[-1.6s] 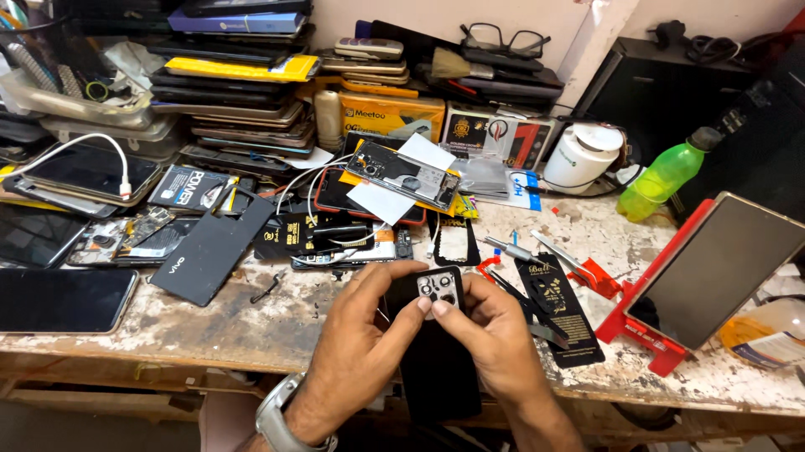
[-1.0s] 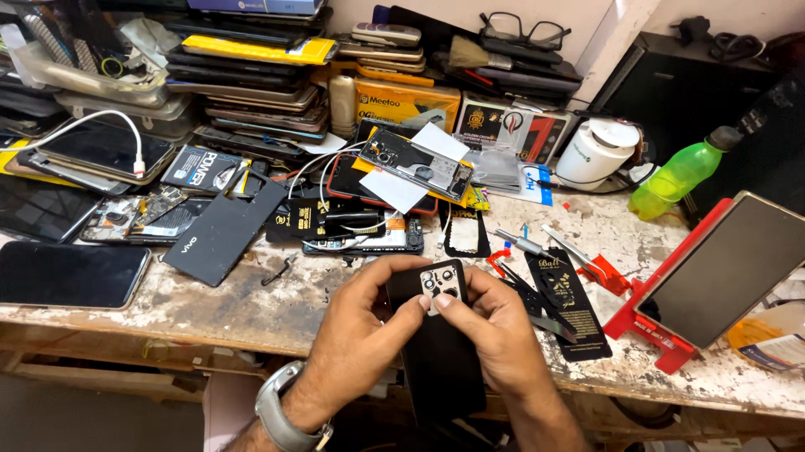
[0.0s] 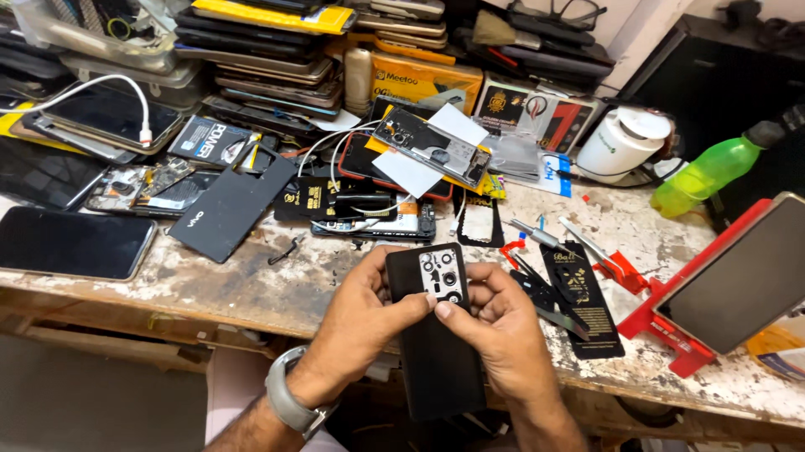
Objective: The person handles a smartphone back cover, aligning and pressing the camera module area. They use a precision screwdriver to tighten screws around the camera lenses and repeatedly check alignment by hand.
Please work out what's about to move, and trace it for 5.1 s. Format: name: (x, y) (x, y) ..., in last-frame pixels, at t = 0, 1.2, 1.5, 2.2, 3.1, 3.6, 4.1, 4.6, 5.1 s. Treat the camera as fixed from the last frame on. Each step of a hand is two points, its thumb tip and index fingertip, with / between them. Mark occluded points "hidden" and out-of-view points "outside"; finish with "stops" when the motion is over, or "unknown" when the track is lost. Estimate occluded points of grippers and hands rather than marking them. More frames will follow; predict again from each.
phone back cover, black inside and light blue outside: (436, 333) (429, 276) (439, 272) (403, 282) (409, 291) (411, 300) stops
bubble wrap sleeve: hidden (377, 261) (377, 261) (397, 298) (411, 319) stops
left hand: (427, 299)/(425, 264) (404, 292)/(384, 251) (394, 341)/(380, 298) (379, 334)/(375, 310) (309, 289)/(273, 319) (318, 309)/(290, 331) (256, 256)/(253, 247) (276, 255)/(272, 248) (274, 254)/(272, 247)
right hand: (443, 306)/(448, 277) (433, 332)/(455, 251) (447, 319)/(464, 248) (421, 335)/(428, 271) (457, 306)/(465, 277) (457, 307)/(463, 281) (461, 310)/(466, 287) (460, 311)/(465, 290) (479, 306)/(483, 288)

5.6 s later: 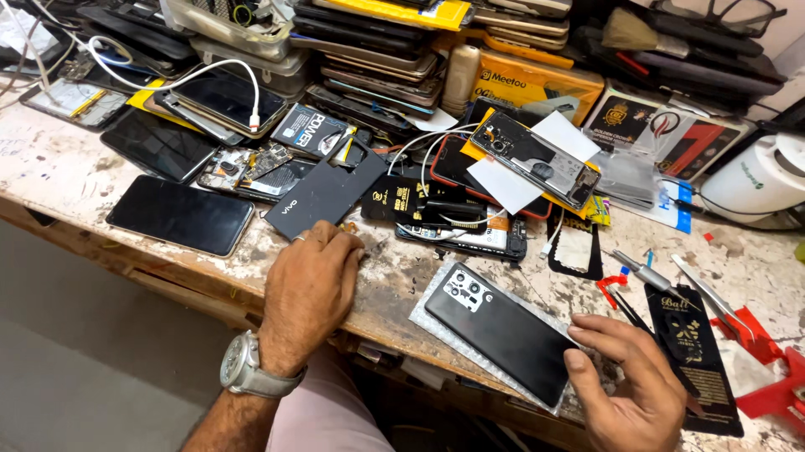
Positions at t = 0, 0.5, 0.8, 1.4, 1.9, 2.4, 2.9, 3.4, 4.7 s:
thin black adhesive strip: (382, 251) (391, 253) (395, 258) (439, 285) (464, 309) (467, 306) (496, 327) (498, 337) (510, 359)
left hand: (358, 251)/(355, 249) (369, 260)/(372, 258) (371, 269)/(372, 262) (426, 302)/(424, 287) (446, 330)/(453, 307) (438, 334)/(457, 305) (469, 347)/(482, 328) (465, 346)/(477, 333) (469, 376)/(453, 324)
right hand: (570, 350)/(578, 332) (568, 347)/(578, 330) (576, 339)/(589, 324) (510, 384)/(539, 319) (521, 355)/(536, 311) (491, 384)/(530, 322) (534, 325)/(523, 313) (517, 340)/(510, 332) (543, 358)/(543, 346)

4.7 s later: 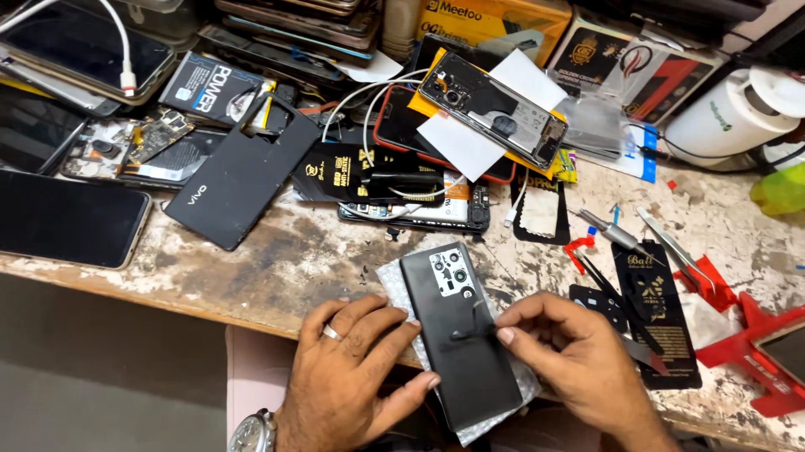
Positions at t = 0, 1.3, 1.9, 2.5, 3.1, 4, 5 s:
phone back cover, black inside and light blue outside: (460, 336) (460, 336) (460, 336) (460, 336) (460, 336) (460, 336) (489, 330)
thin black adhesive strip: (475, 333) (461, 296) (323, 304) (299, 274) (301, 264) stops
left hand: (433, 381)/(411, 325) (449, 321)/(439, 296) (298, 332)/(291, 319) (298, 283)/(284, 269) (271, 283)/(246, 261) (232, 281)/(215, 267) (328, 340)/(317, 320)
right hand: (510, 335)/(509, 321) (479, 295)/(479, 291) (506, 302)/(503, 292) (675, 350)/(688, 351) (631, 354)/(631, 326) (567, 340)/(576, 324) (517, 379)/(522, 319)

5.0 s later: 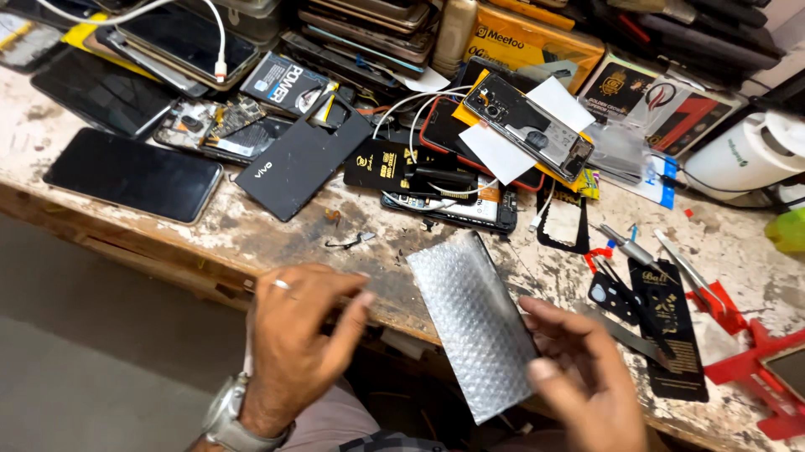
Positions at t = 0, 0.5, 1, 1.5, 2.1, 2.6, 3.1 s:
phone back cover, black inside and light blue outside: (509, 314) (558, 301) (509, 312) (485, 317) (494, 307) stops
dark grey Vivo back cover: (303, 159) (303, 159) (303, 159) (303, 159) (303, 159) (315, 143) (278, 146)
left hand: (370, 301)/(363, 282) (453, 370)/(455, 340) (467, 366)/(467, 339) (454, 370)/(453, 348) (388, 270)/(381, 254) (325, 185)/(292, 124) (296, 143)/(288, 114)
right hand: (533, 360)/(539, 311) (610, 340)/(580, 295) (523, 357)/(548, 306) (488, 363)/(514, 311) (498, 358)/(526, 309) (503, 354)/(531, 310) (507, 358)/(533, 314)

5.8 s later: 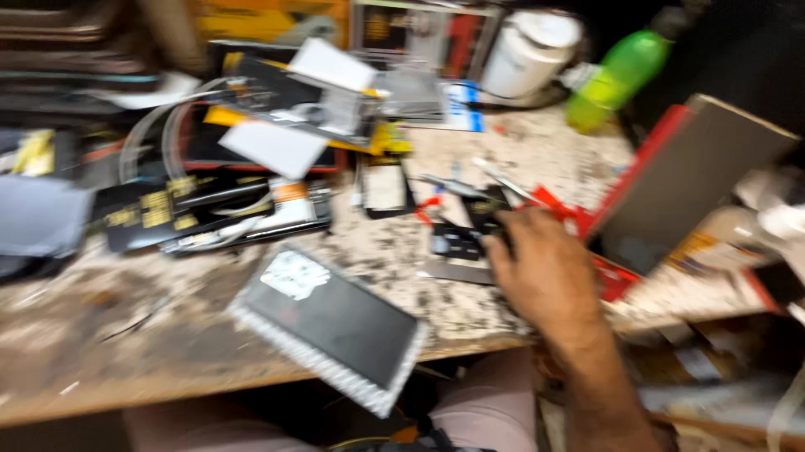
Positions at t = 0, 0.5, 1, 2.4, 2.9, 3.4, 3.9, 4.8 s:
phone back cover, black inside and light blue outside: (332, 318) (332, 318) (337, 322) (352, 324) stops
small black camera lens bracket: hidden hidden (493, 227) (307, 278) (296, 269) stops
right hand: (488, 236)/(504, 212) (489, 239)/(493, 210) (501, 211)/(503, 194) (303, 254)/(301, 251) (304, 252)/(306, 250) (300, 260)/(301, 252) (303, 261)/(307, 252) (312, 275)/(300, 251)

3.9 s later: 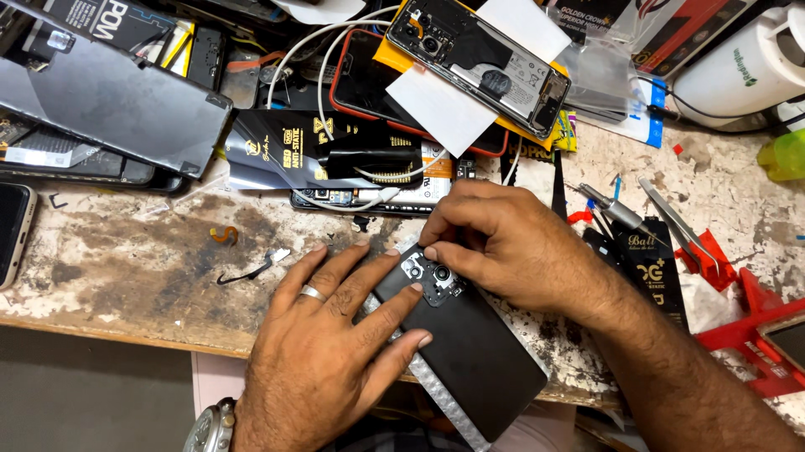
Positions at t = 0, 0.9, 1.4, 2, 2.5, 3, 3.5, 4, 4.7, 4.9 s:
left hand: (421, 343)/(413, 291) (426, 347)/(418, 291) (430, 355)/(419, 297) (426, 358)/(408, 303) (420, 359)/(404, 287) (422, 363)/(422, 310) (424, 363)/(420, 312) (423, 361)/(417, 312) stops
right hand: (430, 255)/(434, 244) (437, 277)/(424, 238) (436, 273)/(426, 243) (434, 272)/(425, 246) (439, 278)/(431, 248) (438, 283)/(430, 254) (441, 283)/(437, 254) (442, 279)/(434, 250) (446, 258)/(441, 245) (443, 256)/(439, 249)

